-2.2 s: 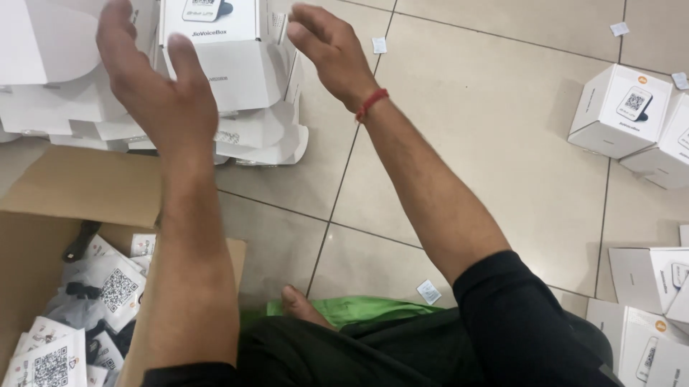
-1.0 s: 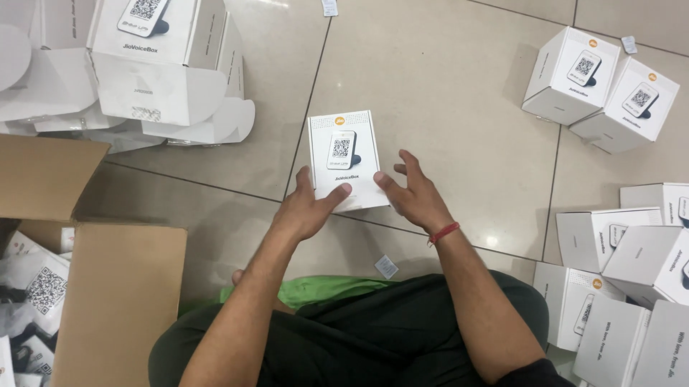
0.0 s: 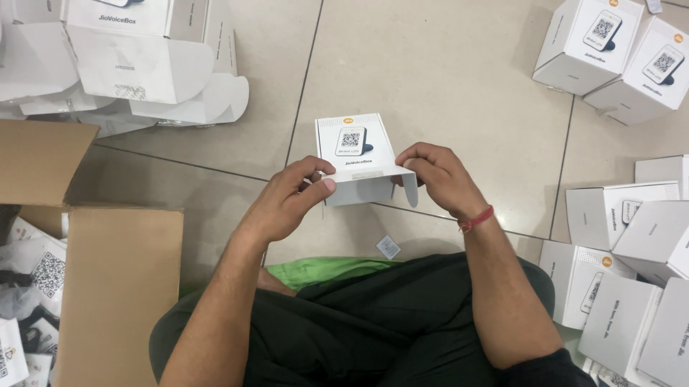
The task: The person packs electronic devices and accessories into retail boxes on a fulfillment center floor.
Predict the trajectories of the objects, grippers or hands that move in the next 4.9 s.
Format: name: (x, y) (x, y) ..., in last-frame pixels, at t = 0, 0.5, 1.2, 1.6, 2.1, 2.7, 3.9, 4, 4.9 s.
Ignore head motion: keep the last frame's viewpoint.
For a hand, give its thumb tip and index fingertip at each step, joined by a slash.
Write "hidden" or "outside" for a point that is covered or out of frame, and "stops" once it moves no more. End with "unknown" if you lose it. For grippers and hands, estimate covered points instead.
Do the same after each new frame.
white JioVoiceBox retail box: (356, 159) (359, 143) (362, 172) (353, 176) (361, 167) (355, 168) (348, 162) (352, 161) (355, 162)
left hand: (332, 181)/(332, 176) (346, 188)/(337, 176) (331, 185)/(334, 186) (321, 183)/(342, 171) (326, 181)/(335, 167) (299, 158)/(288, 95) (319, 187)/(307, 151) (324, 183)/(310, 137) (327, 160)/(323, 142)
right hand: (408, 160)/(396, 168) (395, 174)/(397, 176) (404, 169)/(395, 166) (409, 164)/(395, 156) (414, 157)/(402, 142) (463, 124)/(431, 96) (381, 179)/(384, 139) (385, 180)/(387, 136) (380, 159)/(385, 146)

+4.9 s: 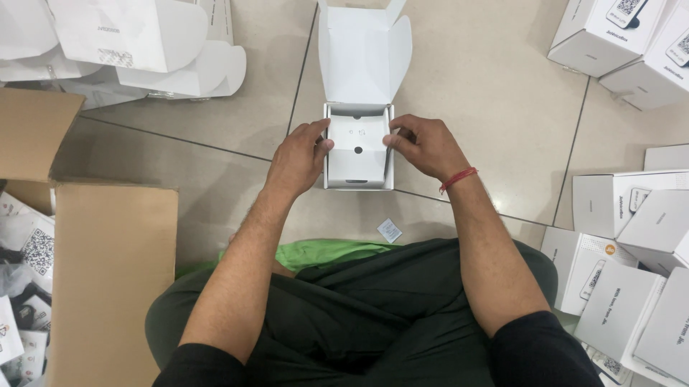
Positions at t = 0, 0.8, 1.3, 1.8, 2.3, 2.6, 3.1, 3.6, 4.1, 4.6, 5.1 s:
white JioVoiceBox retail box: (358, 145) (357, 149) (368, 150) (369, 135) (370, 133) (355, 136) stops
coiled black cable: hidden hidden hidden hidden hidden outside outside outside (29, 249) (17, 251) outside
left hand: (330, 142)/(327, 124) (331, 141)/(323, 120) (344, 182)/(331, 121) (354, 169)/(337, 117) (356, 168)/(328, 116) (344, 151)/(321, 105) (90, 180)/(58, 147) outside (26, 258)/(10, 235) (15, 259)/outside outside
right hand: (386, 142)/(390, 130) (388, 126)/(384, 137) (400, 114)/(396, 119) (403, 133)/(401, 104) (402, 146)/(406, 96) (397, 139)/(394, 102) (177, 152)/(157, 132) outside (51, 232)/(41, 226) (50, 228)/(42, 219) (16, 227)/outside

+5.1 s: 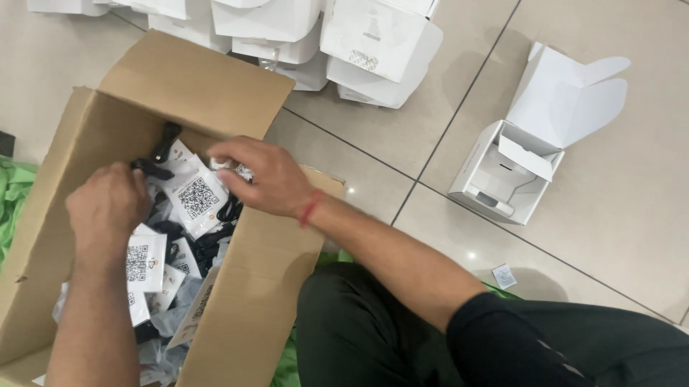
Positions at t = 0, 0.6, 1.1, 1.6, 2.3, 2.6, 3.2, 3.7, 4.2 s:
white JioVoiceBox retail box: (508, 172) (508, 172) (508, 172) (491, 173) (490, 174) (493, 176) (494, 180) (496, 181) (499, 183)
coiled black cable: (153, 169) (521, 185) (517, 191) (501, 200) (491, 189) (494, 192) (489, 201) (483, 205) (497, 205)
left hand: (141, 173)/(127, 183) (511, 180)/(493, 181) (471, 198)/(486, 170) (454, 197)/(457, 164) (453, 202)/(469, 150) (455, 204)/(468, 147) (455, 207)/(470, 152) (460, 209)/(471, 156) (461, 211)/(475, 149)
right hand: (231, 178)/(221, 160) (522, 211)/(508, 192) (525, 205)/(524, 190) (509, 209)/(509, 194) (497, 203)/(502, 188) (504, 207)/(508, 189) (503, 206)/(499, 201) (491, 212)/(498, 203) (539, 192)/(551, 176)

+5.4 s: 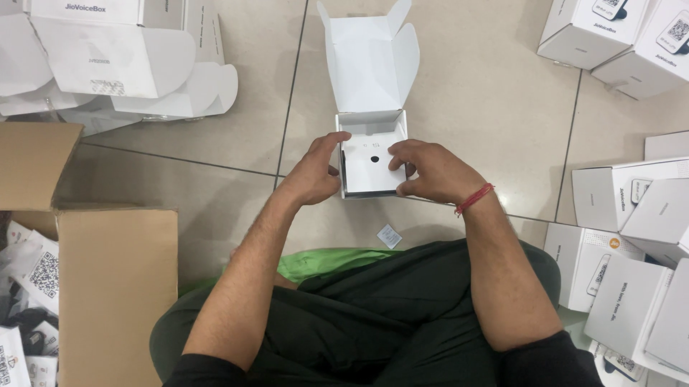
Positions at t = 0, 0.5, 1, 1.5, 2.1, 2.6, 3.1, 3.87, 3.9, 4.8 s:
white QR code card: (43, 279) (43, 279) (43, 279) (43, 279) (43, 279) (43, 279) (43, 279) (43, 279) (43, 279) (26, 259)
left hand: (338, 182)/(345, 135) (351, 176)/(342, 142) (352, 175)/(344, 138) (346, 188)/(344, 154) (340, 187)/(324, 122) (335, 185)/(326, 120) (338, 185)/(325, 121) (305, 148)/(297, 114) (292, 147)/(287, 115) (44, 272)/(22, 281)
right hand: (400, 195)/(393, 172) (396, 176)/(387, 151) (400, 173)/(387, 146) (393, 174)/(393, 127) (381, 177)/(380, 122) (382, 165)/(380, 117) (385, 165)/(378, 119) (329, 168)/(325, 149) (315, 170)/(310, 152) (294, 205)/(287, 188)

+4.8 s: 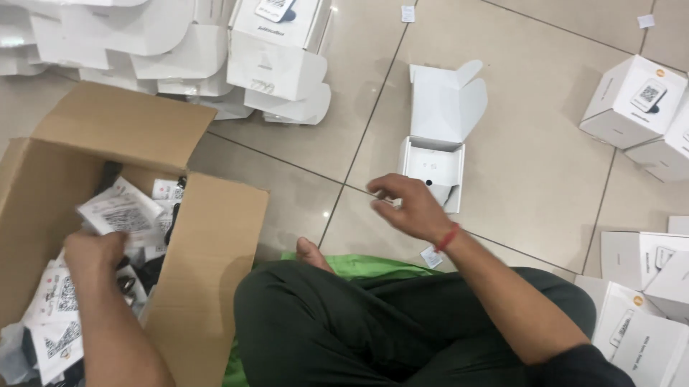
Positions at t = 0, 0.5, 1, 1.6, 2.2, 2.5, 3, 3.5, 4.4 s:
white JioVoiceBox retail box: (432, 172) (432, 172) (432, 172) (432, 172) (432, 172) (432, 172) (432, 172) (427, 171) (421, 188)
white QR code card: (119, 216) (435, 161) (439, 171) (436, 185) (437, 174) (430, 174) (428, 174) (425, 172) (418, 193)
left hand: (123, 232)/(102, 237) (410, 178)/(408, 172) (412, 179)/(408, 165) (418, 167)/(418, 138) (403, 188)/(404, 160) (401, 193)/(410, 169) (407, 202)/(409, 175) (404, 189)/(402, 172) (386, 164)/(388, 143)
right hand: (373, 202)/(368, 188) (457, 164)/(454, 156) (453, 175)/(460, 166) (449, 174)/(451, 160) (460, 184)/(455, 167) (445, 188)/(446, 168) (437, 200)/(439, 164) (438, 171)/(451, 143) (444, 160)/(445, 143)

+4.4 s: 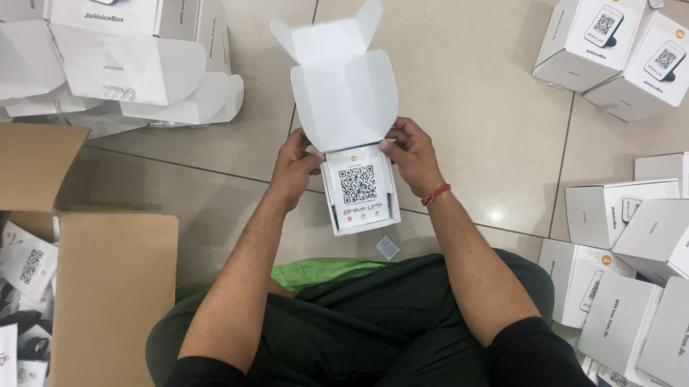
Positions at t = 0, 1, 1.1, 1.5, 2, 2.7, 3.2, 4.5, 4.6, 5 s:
white JioVoiceBox retail box: (358, 181) (343, 167) (345, 166) (349, 166) (351, 166) (339, 152) (335, 165) (341, 160) stops
white QR code card: (357, 186) (343, 172) (345, 175) (348, 175) hidden hidden hidden hidden hidden hidden
left hand: (319, 157)/(320, 132) (315, 184)/(319, 122) (314, 180)/(319, 122) (322, 176)/(320, 121) (320, 183)/(325, 126) (305, 140)/(304, 134) (317, 175)/(311, 136) (323, 176)/(317, 175) (331, 196)/(317, 173) (338, 209)/(307, 148)
right hand: (383, 144)/(383, 123) (371, 186)/(380, 121) (370, 186)/(376, 120) (372, 181)/(375, 120) (380, 172)/(374, 127) (389, 140)/(378, 131) (364, 176)/(371, 135) (361, 206)/(366, 181) (364, 212)/(370, 179) (361, 208)/(369, 174)

